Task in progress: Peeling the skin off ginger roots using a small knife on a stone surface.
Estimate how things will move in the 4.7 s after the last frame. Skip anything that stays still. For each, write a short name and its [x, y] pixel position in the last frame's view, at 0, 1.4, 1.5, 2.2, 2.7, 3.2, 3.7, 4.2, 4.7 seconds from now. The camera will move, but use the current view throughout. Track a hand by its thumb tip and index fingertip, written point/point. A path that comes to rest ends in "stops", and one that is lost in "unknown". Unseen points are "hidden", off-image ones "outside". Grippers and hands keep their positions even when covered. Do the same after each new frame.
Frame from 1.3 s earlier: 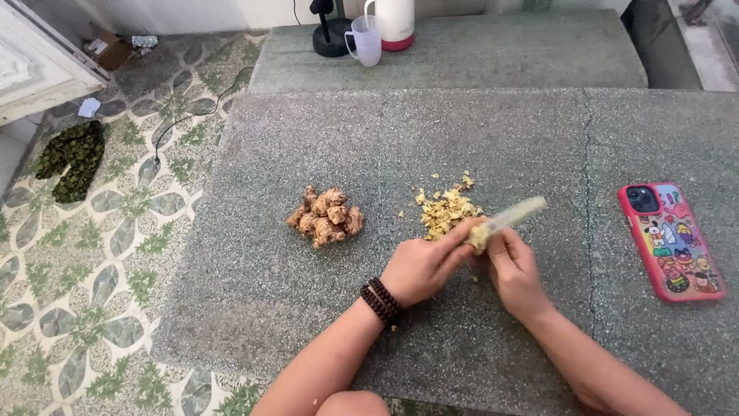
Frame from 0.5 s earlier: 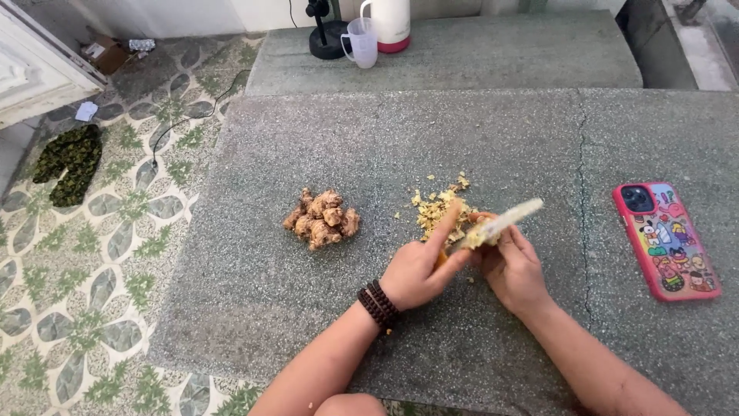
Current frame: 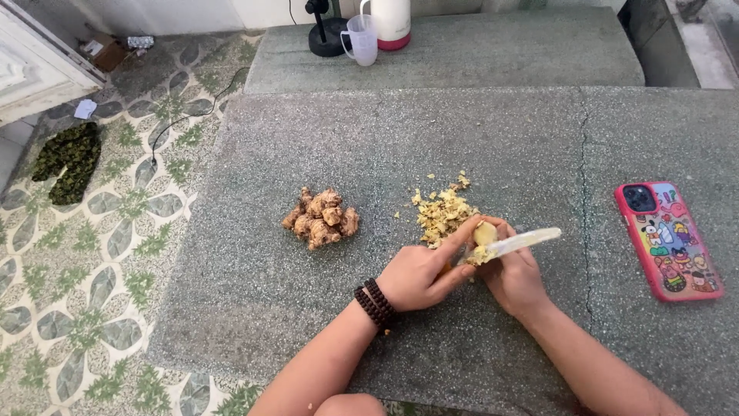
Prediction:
small knife with orange handle: [497, 248] [489, 226] [498, 240] [494, 233] [496, 244] [489, 228] [492, 234] stops

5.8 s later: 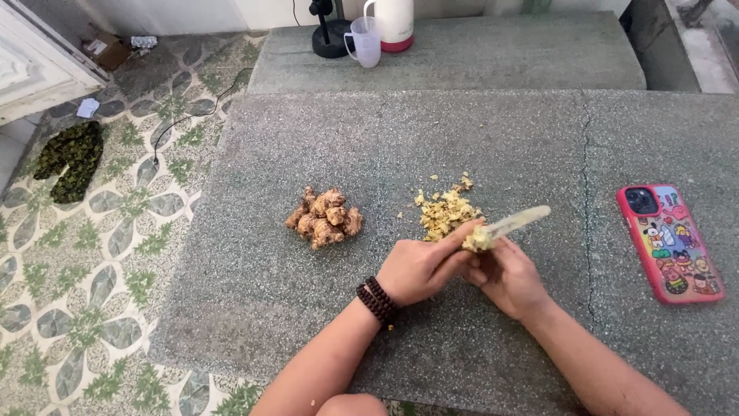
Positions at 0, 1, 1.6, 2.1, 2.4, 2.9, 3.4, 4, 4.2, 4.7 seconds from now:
small knife with orange handle: [492, 231] [489, 225] [492, 236] [465, 217] [458, 209] [464, 217] [485, 235] [489, 228] [489, 240] [489, 249]
partly peeled ginger piece: [483, 239] [485, 239] [478, 237] [473, 228] [475, 231] [477, 233] [475, 233] [482, 238] stops
left hand: [462, 258]/[476, 218] [463, 256]/[475, 221] [465, 264]/[468, 226] [456, 241]/[444, 209] [454, 240]/[433, 237] [459, 248]/[435, 233] [469, 267]/[463, 223] [463, 257]/[473, 224] [463, 262]/[467, 222] [457, 267]/[468, 225]
right hand: [494, 232]/[477, 233] [493, 226]/[482, 245] [498, 228]/[485, 224] [483, 237]/[478, 220] [483, 237]/[473, 220] [485, 236]/[475, 222] [487, 241]/[477, 223] [485, 247]/[476, 235] stops

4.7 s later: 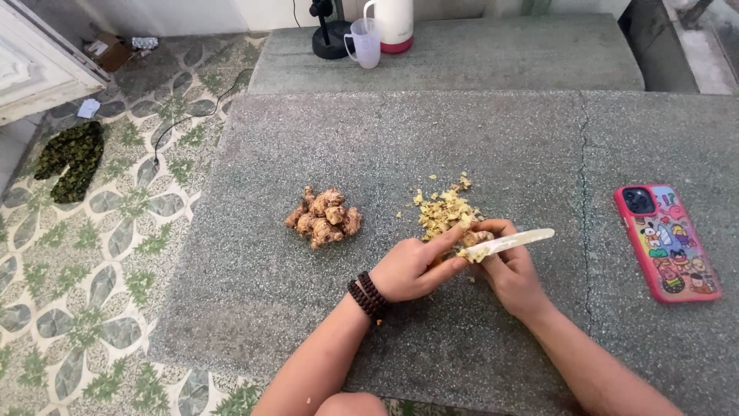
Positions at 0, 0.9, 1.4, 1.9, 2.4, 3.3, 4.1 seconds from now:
small knife with orange handle: [490, 247] [488, 245] [490, 242] [490, 242] [491, 242] [486, 218] [487, 227]
left hand: [458, 265]/[469, 223] [458, 266]/[469, 228] [465, 264]/[470, 228] [464, 264]/[474, 227] [463, 264]/[474, 225] [458, 250]/[465, 222] [459, 255]/[470, 224]
right hand: [485, 245]/[482, 230] [483, 248]/[478, 237] [475, 254]/[480, 238] [470, 256]/[484, 243] [469, 256]/[484, 240] [476, 248]/[487, 234] [485, 250]/[481, 236]

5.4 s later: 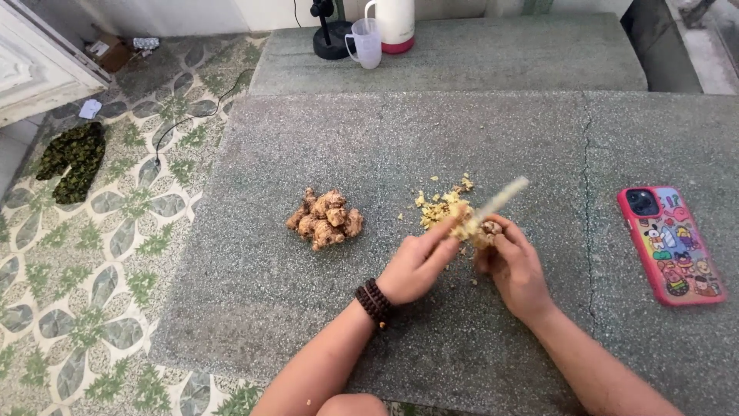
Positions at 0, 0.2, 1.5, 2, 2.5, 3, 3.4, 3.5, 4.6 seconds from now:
small knife with orange handle: [479, 216] [478, 218] [496, 237] [495, 238] [494, 232] [486, 216] [491, 236] [493, 237] [472, 208]
left hand: [460, 245]/[468, 216] [460, 250]/[467, 219] [461, 263]/[471, 222] [461, 260]/[471, 223] [462, 257]/[475, 225] [465, 242]/[465, 271] [462, 261]/[463, 220] [463, 262]/[463, 222] [451, 237]/[461, 227]

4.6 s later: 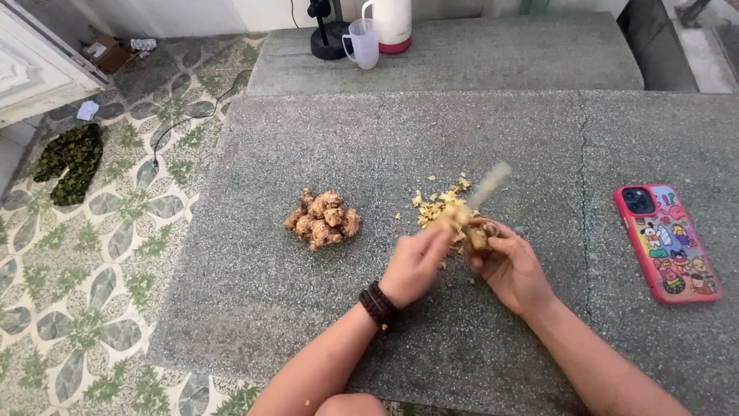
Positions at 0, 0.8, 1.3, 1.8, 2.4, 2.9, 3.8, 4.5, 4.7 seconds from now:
small knife with orange handle: [469, 208] [489, 232] [486, 228] [489, 238] [488, 235] [486, 225] [482, 228] [484, 225] [489, 243]
left hand: [447, 237]/[458, 227] [464, 260]/[463, 224] [461, 254]/[462, 219] [461, 264]/[459, 218] [462, 259]/[462, 222] [459, 255]/[464, 223] [466, 257]/[458, 217] [459, 255]/[462, 225] [466, 265]/[464, 228]

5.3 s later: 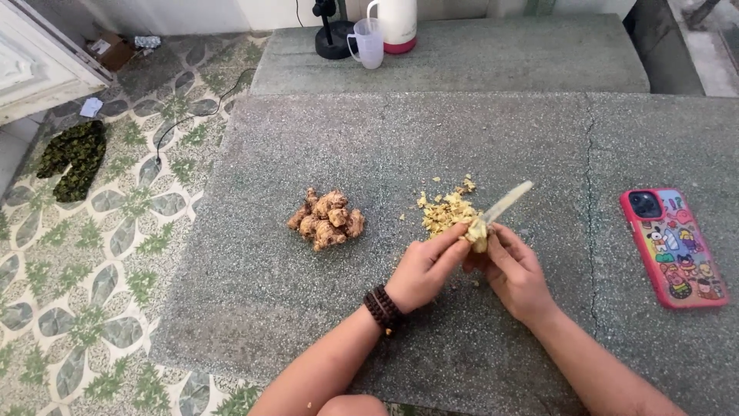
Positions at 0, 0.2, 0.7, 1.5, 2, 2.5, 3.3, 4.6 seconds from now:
small knife with orange handle: [485, 218] [475, 212] [496, 248] [501, 256] [487, 226] [494, 238] stops
left hand: [467, 248]/[476, 226] [453, 233]/[467, 209] [475, 271]/[471, 228] [473, 278]/[471, 233] [463, 256]/[468, 225] [471, 264]/[474, 232] [467, 268]/[469, 230] [469, 266]/[475, 232]

